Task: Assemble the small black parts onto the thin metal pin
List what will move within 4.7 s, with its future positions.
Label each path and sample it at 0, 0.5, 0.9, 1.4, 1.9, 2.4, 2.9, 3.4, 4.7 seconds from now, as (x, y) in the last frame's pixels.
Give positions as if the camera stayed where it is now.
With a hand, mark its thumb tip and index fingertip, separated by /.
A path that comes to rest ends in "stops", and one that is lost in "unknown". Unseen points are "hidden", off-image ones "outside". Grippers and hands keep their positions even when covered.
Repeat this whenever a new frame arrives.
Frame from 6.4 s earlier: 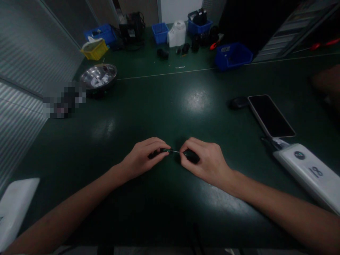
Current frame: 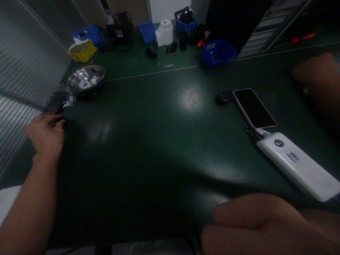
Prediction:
small black-handled screwdriver with thin metal pin: hidden hidden hidden (163, 183) (163, 181) (174, 154) (175, 155) (174, 155) (177, 148)
small black part with green circuit board: (54, 123) (52, 123) (51, 123) (53, 123) (91, 129) (139, 137) (150, 150) (149, 152) (156, 153)

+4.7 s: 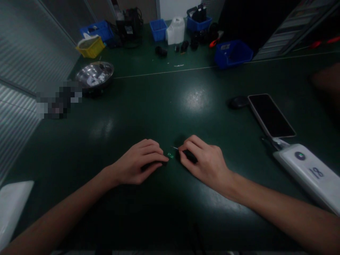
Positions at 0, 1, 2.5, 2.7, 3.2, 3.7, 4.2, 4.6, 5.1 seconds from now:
small black part with green circuit board: (165, 158) (67, 117) hidden (69, 118) (68, 117) (155, 146) (159, 151) stops
left hand: (159, 165)/(169, 161) (81, 115)/(74, 110) unknown
right hand: (182, 152)/(181, 152) (184, 152)/(182, 152) (183, 153)/(181, 152) (183, 153)/(181, 151) (183, 153)/(181, 152) (183, 153)/(182, 152) (182, 157)/(181, 159) stops

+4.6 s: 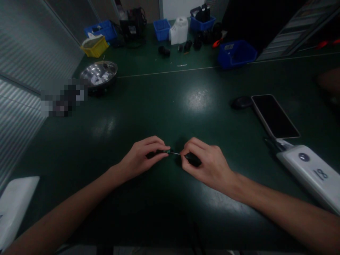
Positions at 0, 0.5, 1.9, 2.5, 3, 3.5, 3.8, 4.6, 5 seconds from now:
small black part with green circuit board: (162, 151) (162, 153) (166, 154) (169, 150) (167, 150) (74, 115) (66, 115) (70, 114) (71, 115)
left hand: (165, 156)/(172, 150) (166, 158)/(174, 151) (166, 159)/(177, 148) (165, 159)/(176, 146) (162, 153)/(172, 148) (82, 116)/(80, 109) (76, 114)/(72, 109) (78, 115)/(77, 112) (78, 114)/(74, 111)
right hand: (184, 157)/(183, 158) (184, 157)/(183, 158) (185, 155)/(184, 156) (186, 152)/(185, 151) stops

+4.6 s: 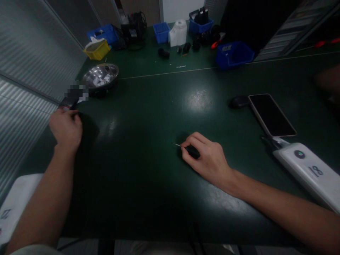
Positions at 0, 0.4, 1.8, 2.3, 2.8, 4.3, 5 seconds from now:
small black part with green circuit board: (74, 115) (74, 115) (73, 116) (73, 116) (163, 148) (163, 151) (166, 150)
left hand: (81, 115)/(80, 112) (81, 114)/(78, 112) (80, 116)/(77, 112) (81, 116)/(77, 113) (161, 149)/(166, 148) (167, 155)/(174, 150) (166, 156)/(177, 145)

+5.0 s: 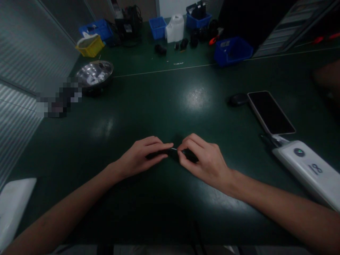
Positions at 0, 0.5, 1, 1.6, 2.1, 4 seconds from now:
small black part with green circuit board: (163, 151) (161, 149) (161, 149) (168, 148) (166, 150) (51, 120)
left hand: (164, 157)/(175, 145) (164, 155)/(175, 144) (164, 156)/(175, 143) (166, 158)/(178, 146) (160, 153)/(175, 147) (60, 119)/(55, 117)

